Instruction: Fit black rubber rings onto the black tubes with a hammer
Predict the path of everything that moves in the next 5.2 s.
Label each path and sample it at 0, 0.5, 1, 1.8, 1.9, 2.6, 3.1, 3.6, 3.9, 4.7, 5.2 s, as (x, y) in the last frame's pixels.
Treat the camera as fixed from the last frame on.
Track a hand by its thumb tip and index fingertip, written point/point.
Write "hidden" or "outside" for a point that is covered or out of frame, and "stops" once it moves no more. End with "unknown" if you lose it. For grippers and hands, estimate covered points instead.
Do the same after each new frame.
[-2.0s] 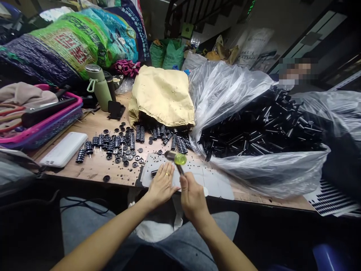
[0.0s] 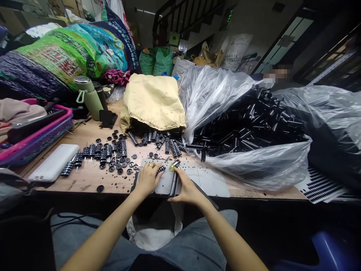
hammer with yellow-green tip: (195, 184) (195, 184) (195, 184) (202, 174) (198, 175) (167, 184) (189, 173) (197, 181) stops
stack of black rings: (160, 170) (158, 172) (162, 182) (167, 174) (167, 174) (153, 177) hidden hidden hidden hidden hidden
black tube: (174, 184) (179, 180) (165, 181) (170, 172) (170, 172) (152, 176) hidden hidden hidden hidden hidden
stack of black rings: (133, 138) (133, 138) (133, 138) (133, 138) (133, 138) hidden hidden (153, 163) (156, 164) (157, 174) (154, 183)
black tube: hidden hidden hidden hidden hidden hidden hidden hidden (189, 159) (163, 185) (161, 187)
left hand: (162, 171)/(162, 165) (159, 160)/(161, 158) unknown
right hand: (169, 199)/(174, 167) (175, 193)/(182, 163) (160, 205)/(167, 163) (204, 176)/(206, 180) (200, 179)/(199, 184) (172, 189)/(172, 198) (194, 173)/(196, 176) (190, 151)/(185, 153) (194, 160)/(193, 158) (161, 196)/(162, 161) (156, 212)/(162, 166)

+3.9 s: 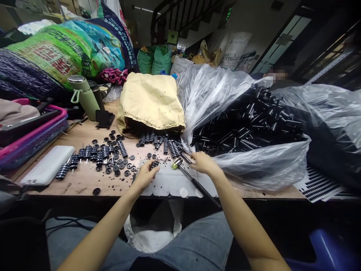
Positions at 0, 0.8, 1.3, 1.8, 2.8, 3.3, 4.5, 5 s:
hammer with yellow-green tip: (195, 181) (195, 181) (195, 181) (195, 181) (173, 182) (183, 174) (191, 187) (191, 187)
stack of black rings: (153, 166) (155, 176) (152, 185) (155, 187) (149, 179) (158, 203) hidden hidden
black tube: (187, 159) (161, 186) (159, 189) (158, 185) (148, 178) (157, 200) hidden hidden
black tube: hidden hidden hidden hidden hidden hidden (169, 164) (165, 178)
left hand: (160, 166)/(161, 162) (165, 177)/(161, 180) (155, 170)/(159, 168) (161, 173)/(164, 170) (168, 188)/(167, 173) (157, 161)/(155, 157) (167, 164)/(163, 167) (158, 163)/(163, 163)
right hand: (192, 161)/(191, 158) (159, 198)/(159, 162) (154, 216)/(160, 168) (155, 200)/(160, 167) (172, 186)/(172, 192) (183, 177)/(186, 183) (168, 174)/(172, 168) (160, 195)/(168, 158)

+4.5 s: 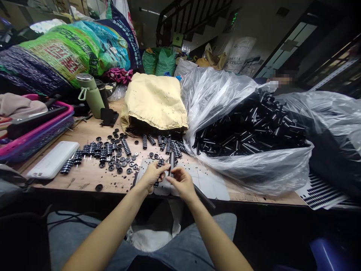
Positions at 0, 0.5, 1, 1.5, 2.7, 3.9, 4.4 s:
hammer with yellow-green tip: (196, 189) (196, 189) (196, 189) (196, 189) (159, 193) (191, 183) (191, 183)
stack of black rings: (159, 171) (156, 177) (158, 183) (162, 176) hidden hidden hidden
black tube: (171, 164) (168, 178) (162, 182) (165, 176) hidden hidden hidden
black tube: hidden hidden hidden hidden hidden (189, 152) (165, 176)
left hand: (170, 164)/(166, 167) (161, 163)/(166, 163) (164, 165)/(166, 167) (160, 181)/(165, 171) (165, 186)/(168, 172) (168, 157)/(167, 154) (161, 169)/(162, 164)
right hand: (171, 174)/(174, 168) (162, 195)/(172, 159) (157, 198)/(163, 164) (162, 189)/(167, 168) (160, 193)/(162, 200) (186, 162)/(186, 163) (162, 187)/(166, 159)

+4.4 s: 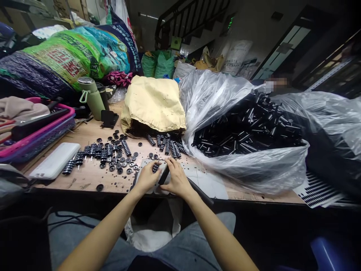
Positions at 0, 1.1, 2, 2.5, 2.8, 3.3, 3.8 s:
hammer with yellow-green tip: (192, 184) (192, 184) (192, 184) (192, 184) (192, 184) (192, 184) (190, 172)
stack of black rings: (156, 167) (144, 167) (140, 178) (148, 183) (152, 186) (158, 183) (164, 173)
black tube: (164, 175) (151, 176) (151, 169) (158, 180) (156, 184) (161, 180) (167, 171)
left hand: (161, 168)/(161, 163) (148, 166)/(150, 161) (148, 167)/(148, 168) (153, 168)/(157, 164) (157, 168)/(159, 170) (162, 172)/(165, 170) (156, 177)/(165, 171)
right hand: (162, 186)/(165, 159) (151, 163)/(147, 160) (150, 182)/(151, 181) (153, 200)/(160, 162) (151, 209)/(157, 167) (154, 197)/(163, 167) (191, 176)/(191, 180)

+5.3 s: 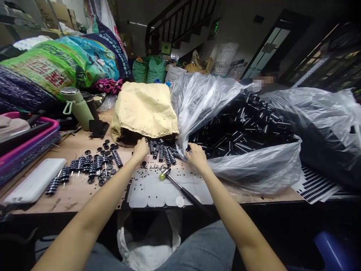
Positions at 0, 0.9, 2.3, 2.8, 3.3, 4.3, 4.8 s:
hammer with yellow-green tip: (180, 188) hidden (179, 182) (164, 190) (172, 177) (186, 190) (186, 190)
stack of black rings: hidden (148, 184) (154, 186) (140, 192) hidden hidden hidden
black tube: hidden (161, 185) (159, 183) (140, 190) hidden hidden hidden
left hand: (148, 144)/(146, 140) (153, 170)/(158, 169) (150, 190)/(158, 183) (165, 200)/(163, 182) (159, 194)/(162, 189) (123, 180)/(123, 184) (135, 186)/(137, 182)
right hand: (188, 151)/(188, 147) (155, 205)/(165, 165) (179, 184)/(181, 189) (159, 192)/(158, 198) (169, 179)/(173, 185) (157, 169)/(158, 167) (141, 166)/(140, 166)

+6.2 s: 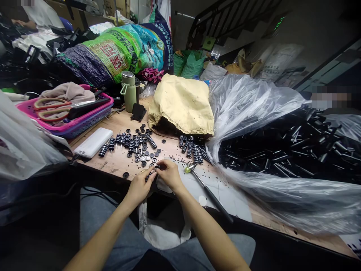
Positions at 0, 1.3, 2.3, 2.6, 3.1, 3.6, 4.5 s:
stack of black rings: (151, 174) (150, 172) (164, 165) (160, 163) (178, 174) (182, 168) (180, 174)
black rubber ring: (164, 141) (164, 141) hidden hidden (184, 168) hidden hidden
left hand: (155, 174)/(156, 167) (153, 172)/(154, 164) (168, 168)/(168, 158) (166, 163)/(168, 161) (182, 176)/(183, 168) (185, 172)/(184, 163) (195, 176)/(187, 179)
right hand: (157, 169)/(156, 165) (156, 167)/(152, 163) (165, 142)/(162, 139) (168, 150)/(170, 149) (184, 171)/(185, 168) (221, 164)/(220, 161) (193, 192)/(199, 179)

